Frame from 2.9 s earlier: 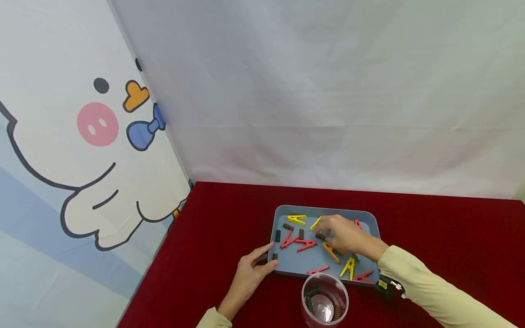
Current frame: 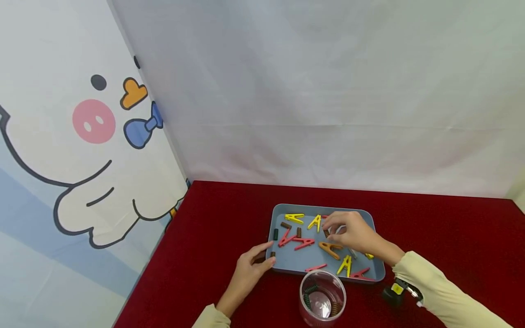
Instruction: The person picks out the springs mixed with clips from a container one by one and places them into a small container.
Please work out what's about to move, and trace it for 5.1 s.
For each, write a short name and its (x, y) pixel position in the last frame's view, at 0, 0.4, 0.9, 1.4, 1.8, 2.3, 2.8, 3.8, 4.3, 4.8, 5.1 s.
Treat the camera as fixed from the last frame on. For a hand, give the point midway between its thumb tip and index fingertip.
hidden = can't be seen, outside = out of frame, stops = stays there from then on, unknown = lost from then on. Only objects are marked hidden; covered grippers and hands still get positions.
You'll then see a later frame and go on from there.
brown coil spring: (326, 233) (329, 239) (332, 244) (337, 245) (338, 252) (335, 267) (333, 274) (328, 294) hidden hidden hidden
right hand: (317, 230) (320, 236) (323, 239) (327, 241) (328, 248) (326, 262) (324, 269) (318, 289) (316, 293) (313, 275) (310, 264)

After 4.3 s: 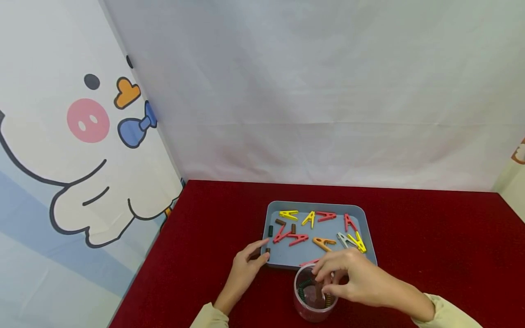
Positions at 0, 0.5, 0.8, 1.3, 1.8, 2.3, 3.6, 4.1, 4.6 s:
right hand: (312, 280) (309, 263) (305, 254) (295, 243) (286, 239) (280, 239) (269, 245) (266, 246) (263, 245)

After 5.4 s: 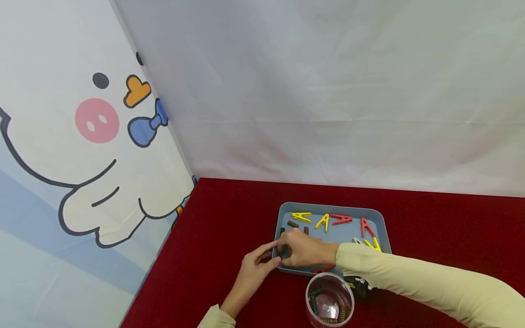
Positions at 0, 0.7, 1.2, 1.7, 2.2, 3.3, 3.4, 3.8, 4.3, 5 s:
brown coil spring: (280, 254) (280, 256) (286, 256) (295, 255) (301, 252) (317, 252) (317, 253) (321, 258) (324, 265) (328, 277)
right hand: (275, 252) (275, 253) (281, 251) (290, 250) (297, 250) (312, 249) (314, 250) (317, 255) (320, 261) (323, 274)

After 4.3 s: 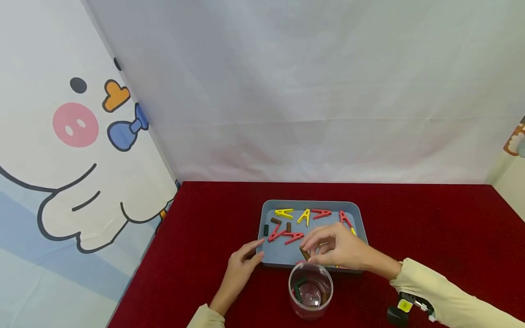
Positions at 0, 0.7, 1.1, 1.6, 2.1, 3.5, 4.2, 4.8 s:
brown coil spring: (305, 254) (308, 264) (311, 269) (313, 275) (314, 280) (311, 301) stops
right hand: (301, 250) (304, 261) (305, 266) (306, 272) (306, 277) (294, 232) (288, 223) (286, 220)

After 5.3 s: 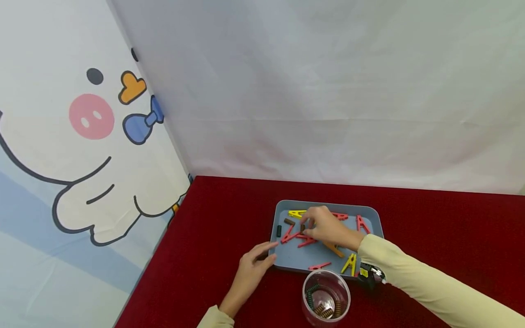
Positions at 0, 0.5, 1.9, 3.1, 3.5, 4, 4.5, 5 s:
brown coil spring: (302, 229) (301, 229) (306, 230) (311, 234) (315, 238) (319, 243) (325, 253) (328, 265)
right hand: (295, 225) (294, 226) (299, 227) (305, 231) (308, 235) (313, 240) (318, 249) (323, 261)

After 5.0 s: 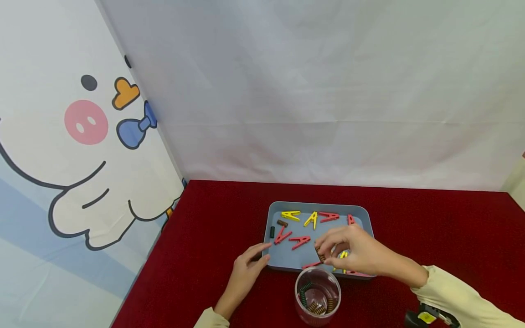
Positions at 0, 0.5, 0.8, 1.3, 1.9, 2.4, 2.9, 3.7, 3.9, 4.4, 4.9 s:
brown coil spring: (321, 258) (322, 265) (323, 270) (324, 276) (325, 282) (312, 288) stops
right hand: (316, 254) (315, 262) (316, 267) (316, 273) (315, 278) (313, 265) (309, 245) (300, 227) (297, 225) (292, 221) (286, 220)

